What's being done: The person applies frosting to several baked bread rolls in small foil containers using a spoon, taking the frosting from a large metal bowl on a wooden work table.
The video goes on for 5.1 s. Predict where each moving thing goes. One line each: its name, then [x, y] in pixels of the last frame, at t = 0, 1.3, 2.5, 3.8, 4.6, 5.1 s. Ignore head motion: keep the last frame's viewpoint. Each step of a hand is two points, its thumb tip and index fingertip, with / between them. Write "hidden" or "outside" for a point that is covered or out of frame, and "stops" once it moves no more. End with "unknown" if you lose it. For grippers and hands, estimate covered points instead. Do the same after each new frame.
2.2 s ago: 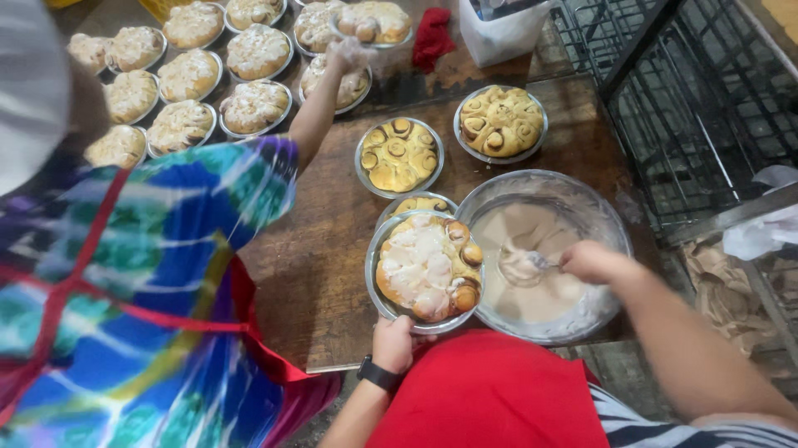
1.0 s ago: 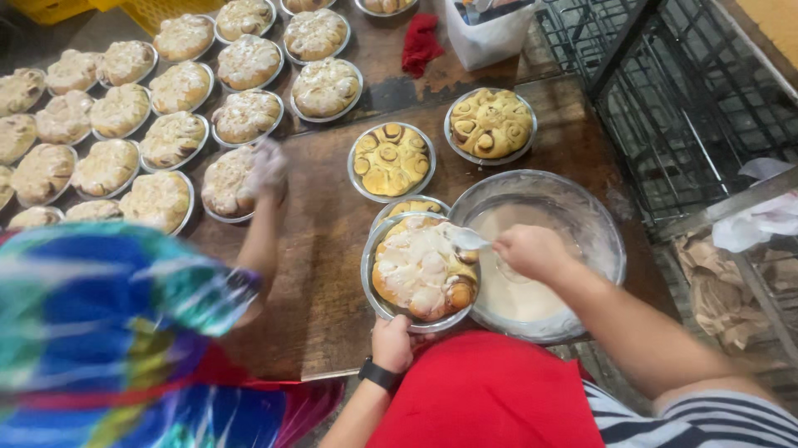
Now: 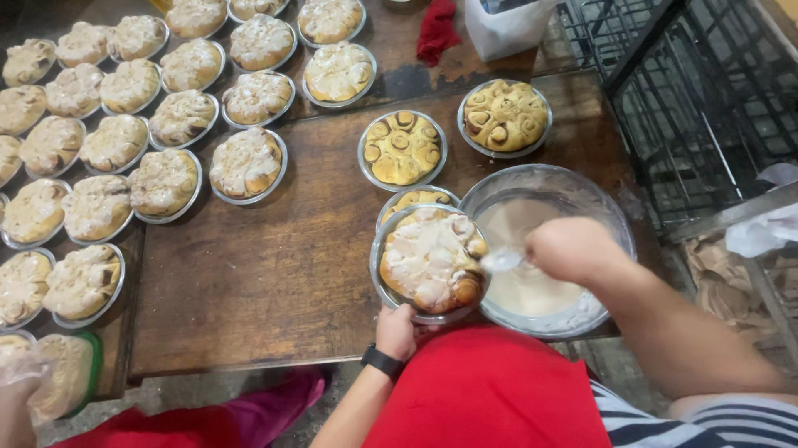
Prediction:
metal spoon: [514, 259] [502, 245] [490, 224] [494, 251] [498, 222] [502, 227]
foil tin of golden rolls with thick frosting: [430, 263] [417, 236] [414, 243] [404, 255] [396, 257] [377, 258]
left hand: [412, 307]/[410, 286] [418, 287]/[424, 274] [409, 288]/[416, 275] [393, 293]/[397, 270] [391, 288]/[392, 264] [385, 288]/[389, 269]
right hand: [535, 260]/[536, 259] [521, 260]/[517, 250] [505, 230]/[507, 230] [514, 252]/[512, 245] [518, 226]/[523, 220] [519, 234]/[526, 229]

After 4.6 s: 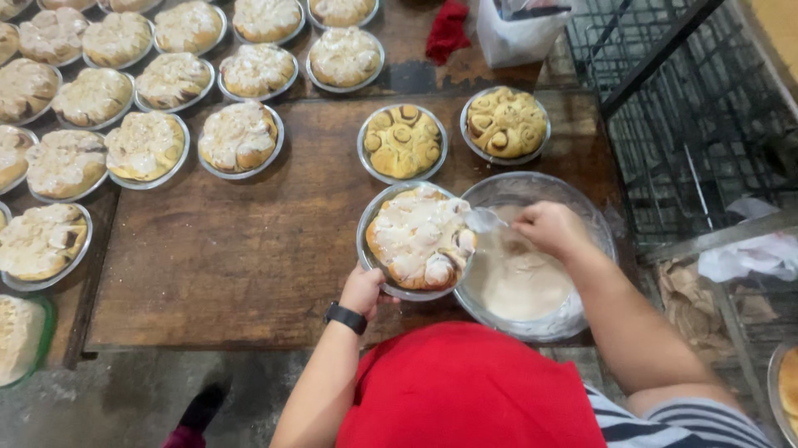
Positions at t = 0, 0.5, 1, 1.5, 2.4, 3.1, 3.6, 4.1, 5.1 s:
metal spoon: [495, 221] [497, 228] [533, 272] [539, 311] [559, 263] [473, 265] [458, 247] [457, 270] [540, 252]
foil tin of golden rolls with thick frosting: [416, 239] [390, 240] [164, 235] [153, 228] stops
foil tin of pale golden rolls: hidden hidden [424, 224] [447, 185] [343, 260] [438, 271] [441, 270] [439, 265] [400, 267]
left hand: [381, 275]/[384, 251] [374, 275]/[379, 256] [275, 252]/[284, 247] [422, 207]/[421, 208] [305, 295]/[309, 272] [403, 298]/[403, 249] [402, 294]/[403, 244] [400, 289]/[399, 241] [359, 301]/[356, 269]
right hand: [514, 227]/[519, 222] [512, 236]/[519, 232] [542, 287]/[544, 282] [531, 326]/[535, 320] [568, 272]/[566, 273] [499, 268]/[492, 262] [490, 262]/[479, 252] [498, 269]/[479, 266] [563, 248]/[561, 249]

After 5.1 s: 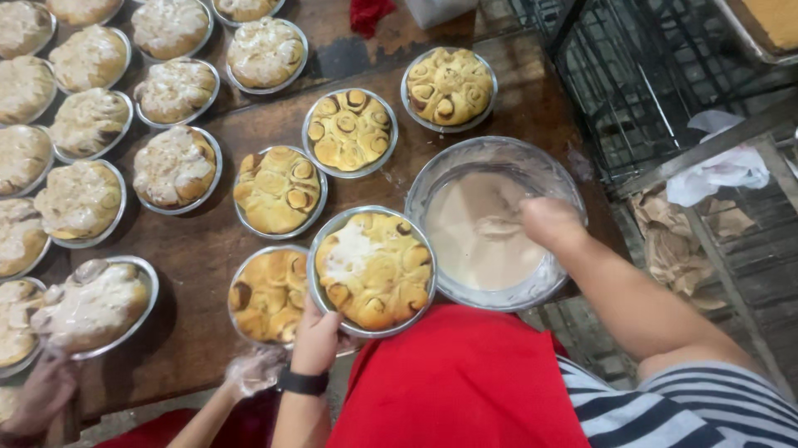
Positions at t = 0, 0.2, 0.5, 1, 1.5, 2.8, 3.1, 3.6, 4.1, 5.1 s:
metal spoon: [511, 218] [489, 224] [438, 239] [441, 273] [439, 235] [492, 237] [511, 235] [464, 261] [440, 205] [472, 229]
foil tin of pale golden rolls: [372, 270] [368, 275] [394, 268] [397, 269] [404, 267] [398, 266] [381, 265] [389, 266] [395, 267] [386, 266]
left hand: [338, 314]/[329, 282] [336, 318]/[326, 285] [356, 311]/[348, 275] [357, 307]/[346, 265] [361, 302]/[352, 260] [358, 283]/[355, 243] [342, 298]/[329, 259] [341, 291]/[335, 262] [351, 292]/[341, 260] [354, 308]/[336, 273]
right hand: [533, 209]/[531, 210] [512, 230]/[508, 230] [469, 240]/[463, 232] [473, 266]/[461, 262] [466, 236]/[457, 237] [516, 246]/[494, 233] [544, 234]/[540, 232] [490, 262]/[487, 261] [459, 210]/[465, 213] [489, 235]/[493, 236]

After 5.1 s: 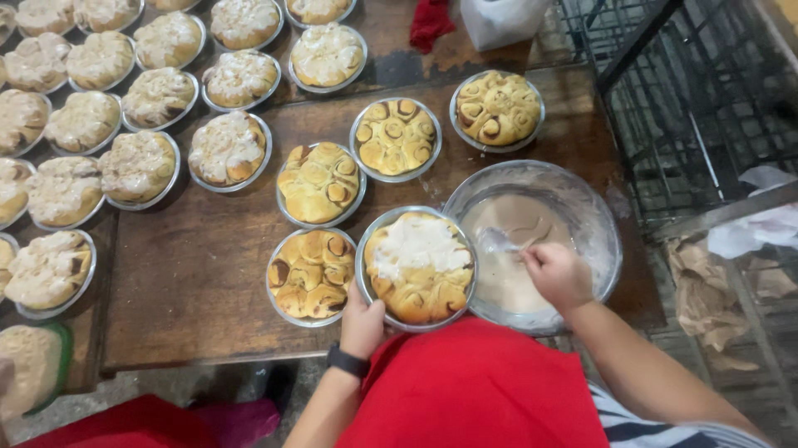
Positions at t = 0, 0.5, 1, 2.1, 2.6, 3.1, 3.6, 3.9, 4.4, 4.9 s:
metal spoon: [506, 245] [538, 224] [500, 252] [461, 274] [536, 258] [484, 249] [474, 265] [548, 264] [465, 270] [504, 236]
foil tin of pale golden rolls: [416, 268] [427, 268] [434, 266] [432, 255] [423, 235] [425, 230] [424, 230] [425, 234] stops
left hand: [381, 303]/[368, 267] [401, 313]/[387, 279] [401, 309]/[414, 286] [411, 304]/[418, 281] [416, 291]/[428, 278] [418, 283]/[428, 267] [418, 282]/[428, 266] [419, 285]/[429, 270] [417, 284]/[429, 272] [416, 285]/[424, 266]
right hand: [523, 254]/[526, 255] [556, 231]/[561, 235] [522, 264]/[519, 258] [496, 279]/[484, 272] [560, 264]/[559, 262] [511, 263]/[504, 255] [500, 277]/[498, 274] [564, 269]/[564, 270] [499, 277]/[491, 273] [524, 258]/[523, 254]

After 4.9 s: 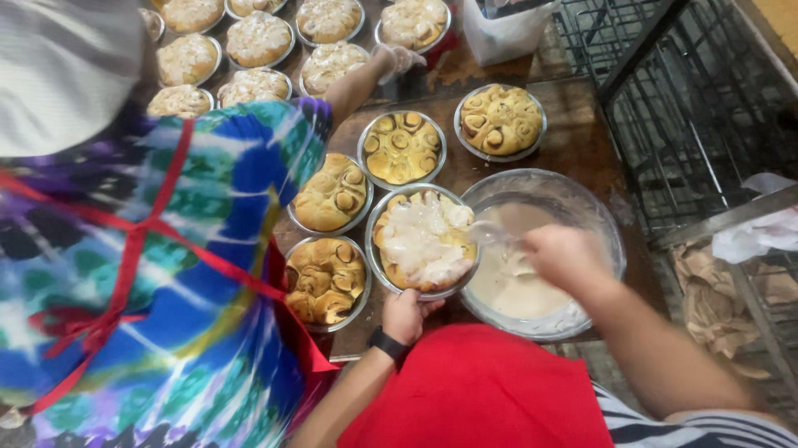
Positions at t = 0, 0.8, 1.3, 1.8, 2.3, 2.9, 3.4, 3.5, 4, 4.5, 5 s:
metal spoon: [501, 238] [492, 253] [474, 228] [491, 233] [482, 264] [481, 231] [509, 282] [511, 276] [535, 274] [575, 247] [563, 231]
foil tin of pale golden rolls: [423, 241] [420, 240] [419, 242] [418, 246] [418, 242] [417, 247] [408, 249] [392, 247] [195, 272] stops
foil tin of browned rolls: [324, 283] [324, 283] [324, 283] [324, 283] [324, 283] [324, 283] [324, 283] [324, 283] [324, 283] [340, 282] [336, 303]
left hand: [417, 289]/[426, 270] [417, 289]/[427, 273] [417, 288]/[426, 273] [414, 290]/[416, 268] [416, 289]/[414, 268] [415, 293]/[414, 269] [411, 291]/[412, 268] [399, 288]/[403, 268] [267, 291]/[272, 281] [333, 324]/[334, 318] [328, 350]/[323, 333]
right hand: [522, 258]/[521, 254] [515, 266]/[515, 266] [496, 243]/[490, 236] [520, 246]/[517, 244] [506, 278]/[503, 272] [505, 244]/[506, 246] [531, 287]/[532, 286] [536, 288]/[535, 289] [552, 294]/[550, 283] [603, 264]/[597, 252] [584, 239]/[582, 242]

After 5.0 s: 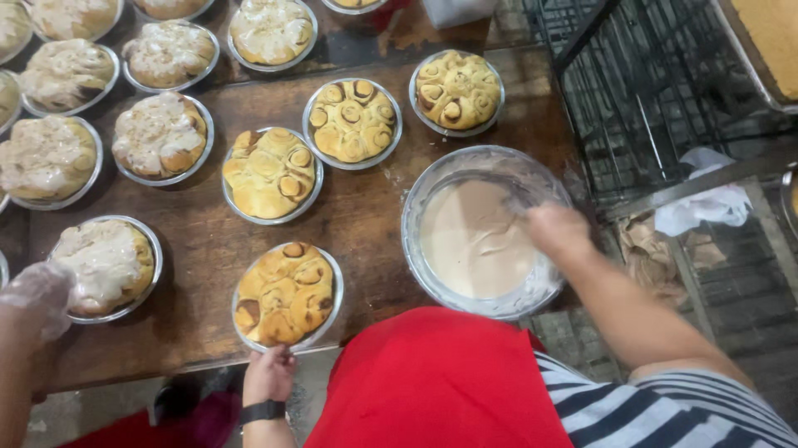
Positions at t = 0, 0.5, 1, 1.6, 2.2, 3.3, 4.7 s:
metal spoon: [519, 208] [491, 220] [440, 213] [433, 252] [437, 246] [449, 189] [431, 234]
foil tin of browned rolls: [287, 296] [345, 290] [401, 274] [403, 275] [407, 276] [414, 271] [395, 273]
left hand: [281, 342]/[275, 324] [297, 330]/[292, 292] [363, 292]/[353, 246] [380, 284]/[369, 237] [378, 285]/[368, 239] [378, 283]/[368, 240] [366, 294]/[349, 253]
right hand: [538, 215]/[536, 218] [515, 226]/[507, 224] [473, 234]/[466, 226] [479, 252]/[461, 244] [470, 238]/[466, 235] [470, 196]/[469, 198] [464, 247]/[458, 244]

